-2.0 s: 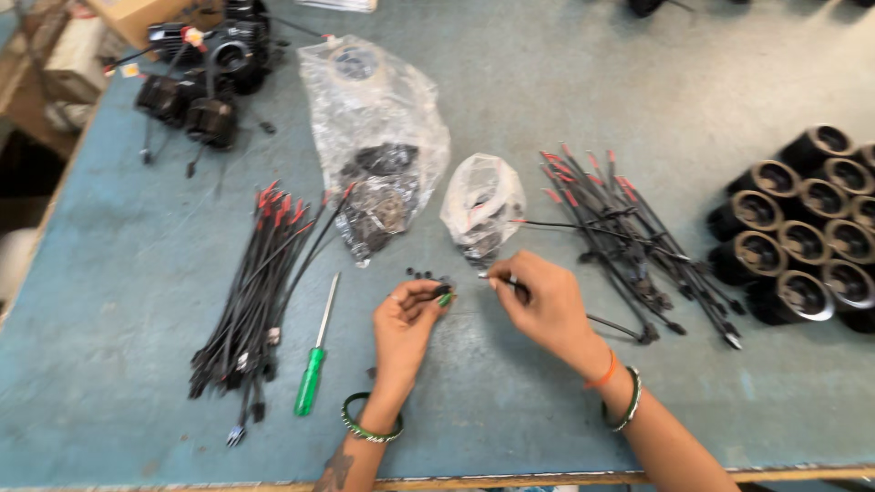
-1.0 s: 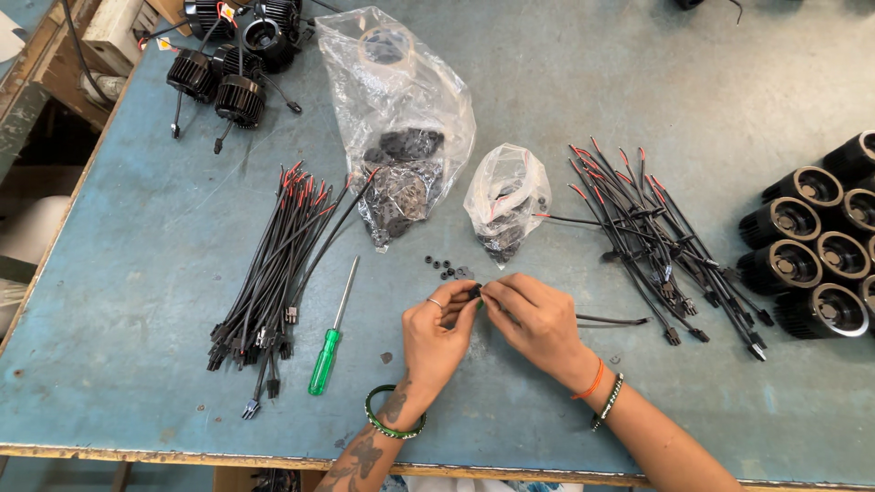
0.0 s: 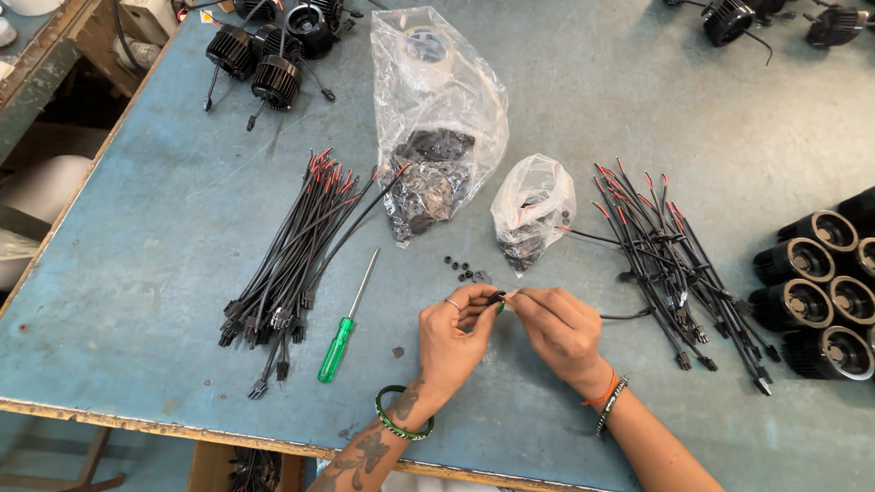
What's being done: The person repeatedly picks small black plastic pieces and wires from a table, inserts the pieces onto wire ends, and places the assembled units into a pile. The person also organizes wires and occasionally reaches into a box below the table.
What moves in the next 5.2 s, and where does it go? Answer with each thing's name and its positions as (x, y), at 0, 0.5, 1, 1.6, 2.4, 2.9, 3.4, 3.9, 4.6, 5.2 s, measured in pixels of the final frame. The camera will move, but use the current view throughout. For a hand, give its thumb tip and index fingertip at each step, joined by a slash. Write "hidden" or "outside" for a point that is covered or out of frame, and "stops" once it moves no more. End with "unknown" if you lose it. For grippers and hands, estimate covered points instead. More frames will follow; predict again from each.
green-handled screwdriver: (349, 318) (349, 318) (349, 318) (349, 318) (349, 318) (349, 318) (349, 318) (349, 318) (388, 317) (307, 435)
black cable with red tip and connector: (577, 313) (564, 322) (569, 322) (580, 314) (595, 309) (593, 317) (572, 311) (613, 309) (611, 308) (541, 262)
round black plastic grommet: (495, 298) (487, 299) (508, 301) (514, 292) (539, 292) (545, 305) (551, 301) (637, 308) (635, 309) hidden
left hand: (493, 304)/(491, 288) (486, 305)/(484, 291) (506, 311)/(495, 273) (509, 296)/(496, 263) (535, 302)/(511, 253) (516, 300)/(507, 273) (493, 289)/(490, 266) (497, 290)/(500, 272) (374, 364)/(363, 352) (255, 489)/(258, 485)
right hand: (512, 299)/(514, 294) (501, 306)/(501, 295) (516, 308)/(527, 275) (534, 300)/(536, 291) (550, 298)/(553, 286) (535, 319)/(546, 296) (543, 307)/(544, 293) (547, 304)/(542, 289) (545, 291)/(537, 280) (517, 259)/(510, 256)

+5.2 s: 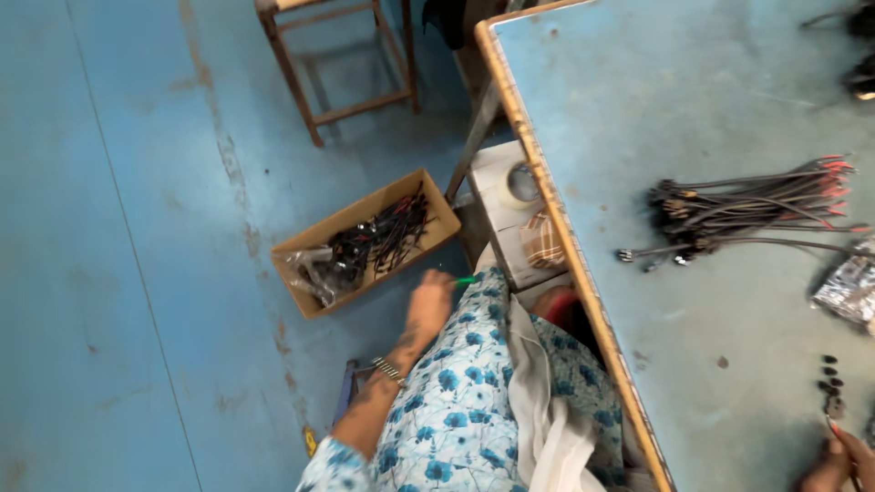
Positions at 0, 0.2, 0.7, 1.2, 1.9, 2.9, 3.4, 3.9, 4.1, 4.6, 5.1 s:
green-handled screwdriver: (473, 279) (522, 307) (544, 315) hidden hidden hidden hidden hidden hidden hidden hidden
black cable with red tip and connector: (845, 454) outside outside outside outside outside outside outside outside outside outside
small black plastic ring: hidden hidden hidden hidden hidden (803, 427) (816, 445) (828, 464) (833, 472) (822, 479) (817, 484)
left hand: (456, 274)/(455, 273) (499, 294)/(498, 293) (549, 299)/(537, 287) (514, 279)/(518, 267) (810, 474)/(834, 459) (802, 436)/(806, 426) (852, 474)/(863, 476) (819, 464)/(834, 460) (821, 468)/(838, 461) (809, 473)/(836, 459) (806, 474)/(828, 463)
right hand: (821, 423)/(819, 413) (818, 450)/(816, 441) (822, 475)/(822, 463) outside stops

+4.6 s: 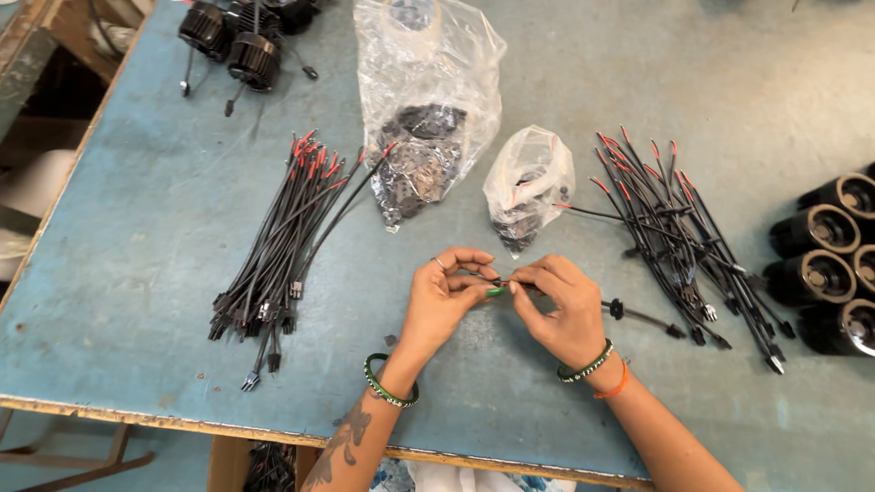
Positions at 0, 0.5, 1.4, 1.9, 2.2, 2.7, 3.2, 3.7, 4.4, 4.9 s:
black cable with red tip and connector: (591, 302) (587, 306) (577, 314) (572, 300) (567, 294) (558, 298) (544, 294) (536, 303) (517, 283) (528, 280)
round black plastic grommet: (615, 309) (616, 311) (603, 325) (602, 318) (601, 314) (599, 315) hidden hidden hidden (555, 289)
small black plastic ring: (496, 282) (499, 287) (490, 281) hidden hidden hidden hidden hidden (472, 262) (459, 258)
left hand: (487, 289)/(488, 259) (488, 290)/(488, 268) (482, 287)/(481, 271) (488, 279)/(495, 267) (494, 274)/(497, 270) (498, 278)/(492, 281) (492, 271)/(489, 281) (504, 276)/(498, 288) (467, 245)/(464, 259) (435, 252)/(438, 261)
right hand: (516, 288)/(518, 280) (514, 291)/(514, 284) (512, 297)/(505, 280) (516, 286)/(517, 270) (510, 284)/(515, 265) (510, 291)/(516, 261) (510, 287)/(509, 268) (511, 292)/(514, 277) (523, 284)/(531, 274) (529, 292)/(536, 281)

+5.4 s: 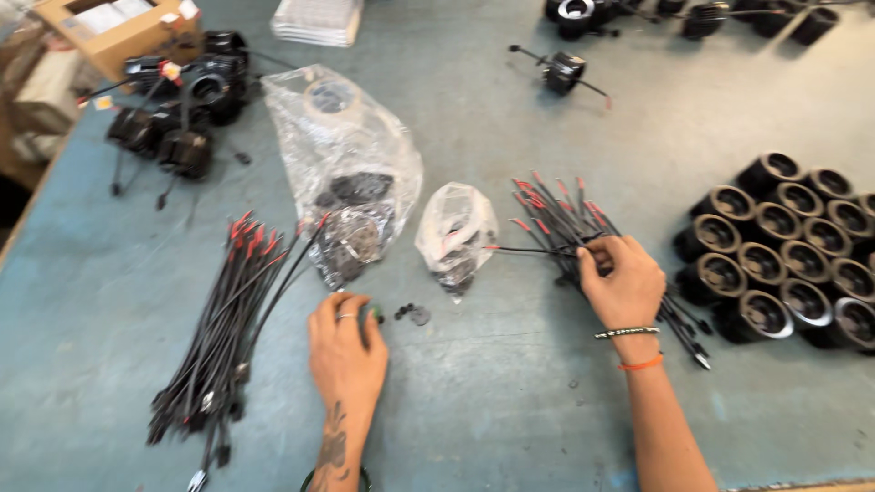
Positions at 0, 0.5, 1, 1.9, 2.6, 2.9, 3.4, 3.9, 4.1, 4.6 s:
black cable with red tip and connector: hidden hidden (642, 266) (686, 244) (517, 323) (520, 323) (520, 329) (529, 324) stops
left hand: (371, 315)/(365, 300) (356, 327)/(352, 309) (370, 324)/(371, 307) (365, 317)/(363, 309) (373, 316)/(375, 300) (392, 321)/(390, 307) (418, 339)/(421, 321) (401, 325)/(399, 313) (378, 318)/(371, 302) (413, 334)/(412, 311)
right hand: (582, 246)/(593, 248) (629, 248)/(639, 246) (627, 264)/(626, 263) (674, 238)/(673, 222) (480, 315)/(480, 308) (460, 321)/(460, 313) (456, 321)/(446, 309) (462, 317)/(460, 307) (461, 317)/(458, 309) (454, 326)/(453, 318)

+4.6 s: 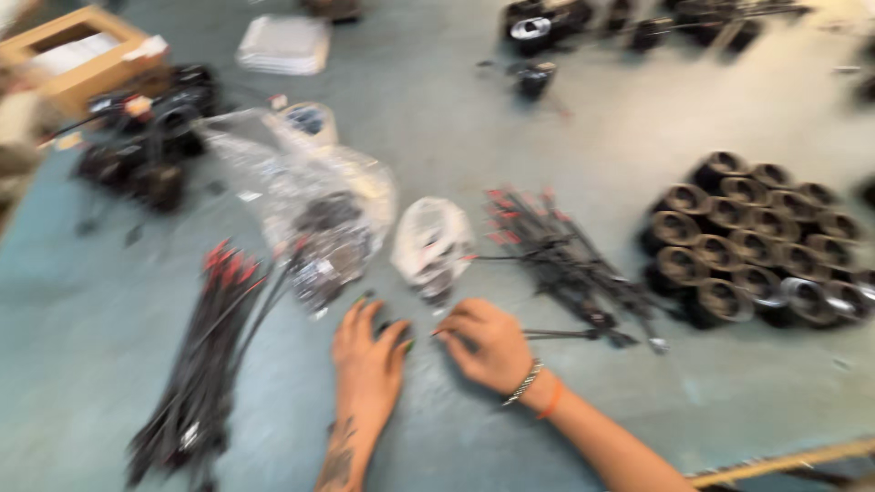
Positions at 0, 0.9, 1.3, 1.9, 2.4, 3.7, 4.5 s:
black cable with red tip and connector: (520, 333) (514, 336) (514, 335) (514, 338) (518, 339) (517, 353) (490, 352)
round black plastic grommet: (410, 331) (422, 339) (420, 340) (417, 341) (426, 343) hidden (428, 340)
left hand: (404, 348)/(402, 325) (418, 351)/(420, 335) (402, 343)/(405, 333) (417, 347)/(420, 328) (425, 357)/(424, 328) (436, 359)/(434, 316) (423, 349)/(393, 301)
right hand: (445, 336)/(443, 328) (444, 334)/(443, 329) (445, 332)/(444, 327) (440, 341)/(442, 335) (440, 342)/(444, 333) (445, 348)/(448, 342) (447, 339)/(438, 311)

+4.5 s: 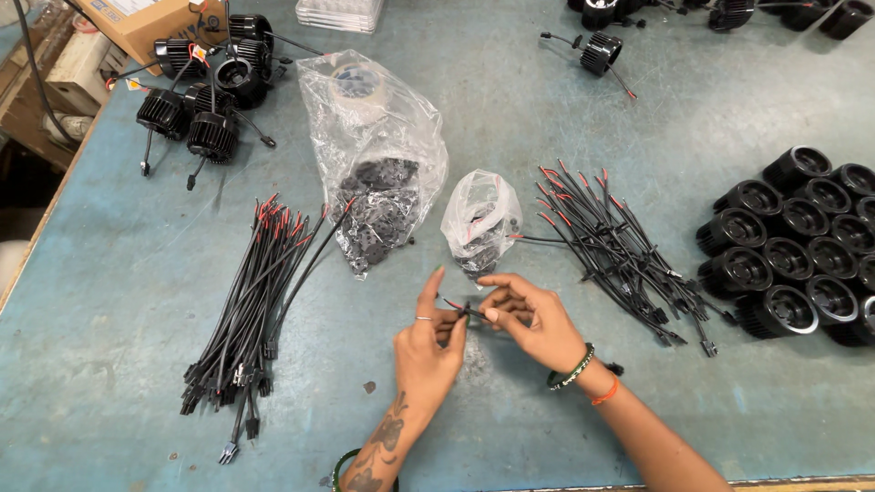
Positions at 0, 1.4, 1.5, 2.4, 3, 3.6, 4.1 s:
black cable with red tip and connector: (530, 332) (532, 331) (510, 318) (554, 302) (552, 317) stops
round black plastic grommet: (468, 313) (479, 319) (495, 315) (580, 304) (578, 315) stops
small black plastic ring: (434, 294) (434, 294) (434, 294) (434, 294) (443, 303) (459, 316) (463, 317)
left hand: (462, 321)/(437, 270) (452, 314)/(459, 312) (430, 306)/(436, 304) (421, 305)/(418, 285) (440, 312)/(437, 304) (464, 320)/(455, 305) (467, 324)/(459, 303)
right hand: (487, 314)/(481, 286) (476, 331)/(479, 310) (483, 322)/(489, 306) (505, 295)/(497, 283) (491, 312)/(484, 302) (479, 321)/(480, 312) (485, 320)/(483, 310)

